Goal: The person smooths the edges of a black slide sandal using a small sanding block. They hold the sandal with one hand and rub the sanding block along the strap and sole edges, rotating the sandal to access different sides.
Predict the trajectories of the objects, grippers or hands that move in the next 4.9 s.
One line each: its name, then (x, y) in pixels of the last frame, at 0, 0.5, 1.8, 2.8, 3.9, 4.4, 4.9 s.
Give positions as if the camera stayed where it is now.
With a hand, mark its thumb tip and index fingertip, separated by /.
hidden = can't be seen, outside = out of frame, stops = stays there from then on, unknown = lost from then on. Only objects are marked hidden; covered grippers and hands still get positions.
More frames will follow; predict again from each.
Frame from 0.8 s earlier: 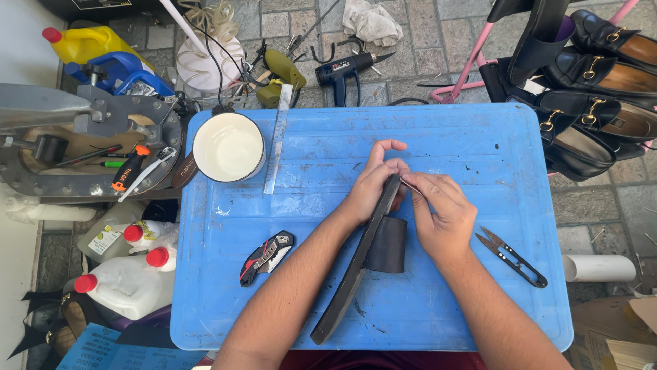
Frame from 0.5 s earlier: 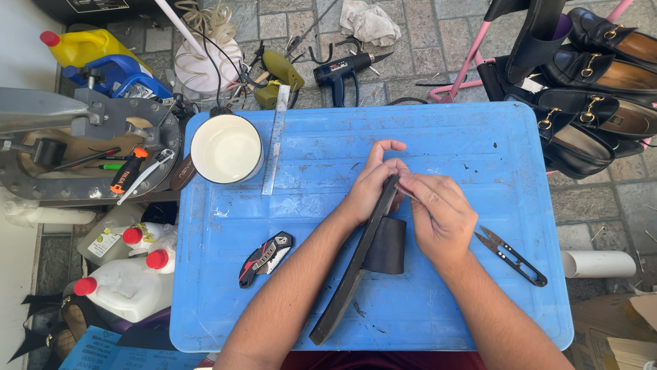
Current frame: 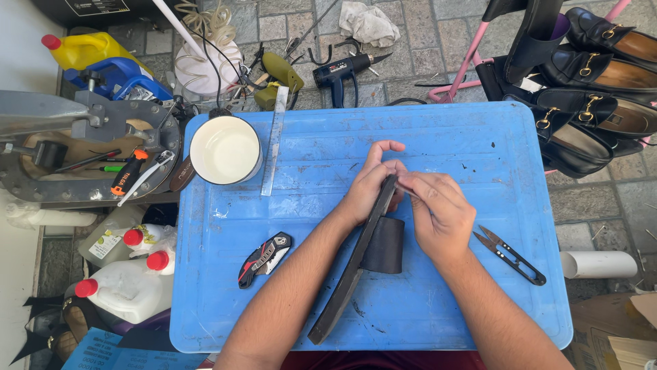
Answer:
small reddish-brown sanding block: (403, 189) (404, 189) (410, 189) (404, 207) (403, 208) (415, 189) (398, 208)
left hand: (392, 168)/(402, 148) (392, 167)/(400, 149) (393, 169)/(403, 142) (393, 166)/(403, 141) (384, 151)/(403, 141) (378, 151)/(392, 131) (374, 151)/(396, 132)
right hand: (408, 186)/(405, 178) (409, 187)/(405, 178) (413, 185)/(408, 175) (405, 200)/(398, 192) (402, 203)/(396, 193) (408, 184)/(404, 172) (398, 207)/(395, 196)

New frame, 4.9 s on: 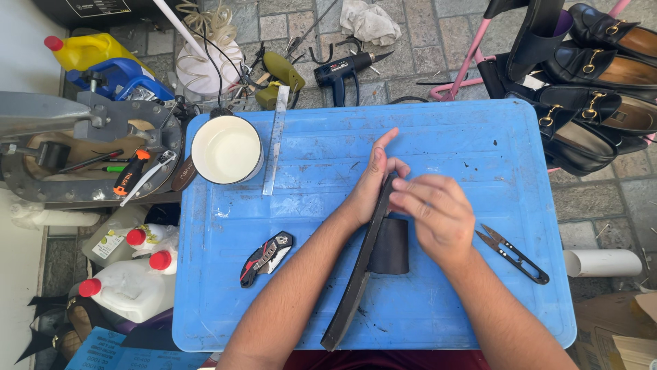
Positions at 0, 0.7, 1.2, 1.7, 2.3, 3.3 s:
black slide sandal: (369, 257) (372, 257) (360, 253) (367, 241) (374, 239) (379, 238)
small reddish-brown sanding block: (399, 205) (416, 187) hidden hidden (460, 192) (453, 192)
left hand: (375, 148)/(397, 129) (378, 151)/(394, 128) (367, 166)/(423, 144) (375, 151)/(396, 152) (391, 162)/(411, 160) (389, 158)/(406, 154)
right hand: (400, 204)/(396, 193) (404, 181)/(398, 170) (452, 182)/(447, 177) (409, 203)/(432, 187) (431, 203)/(453, 192) (430, 202)/(448, 191)

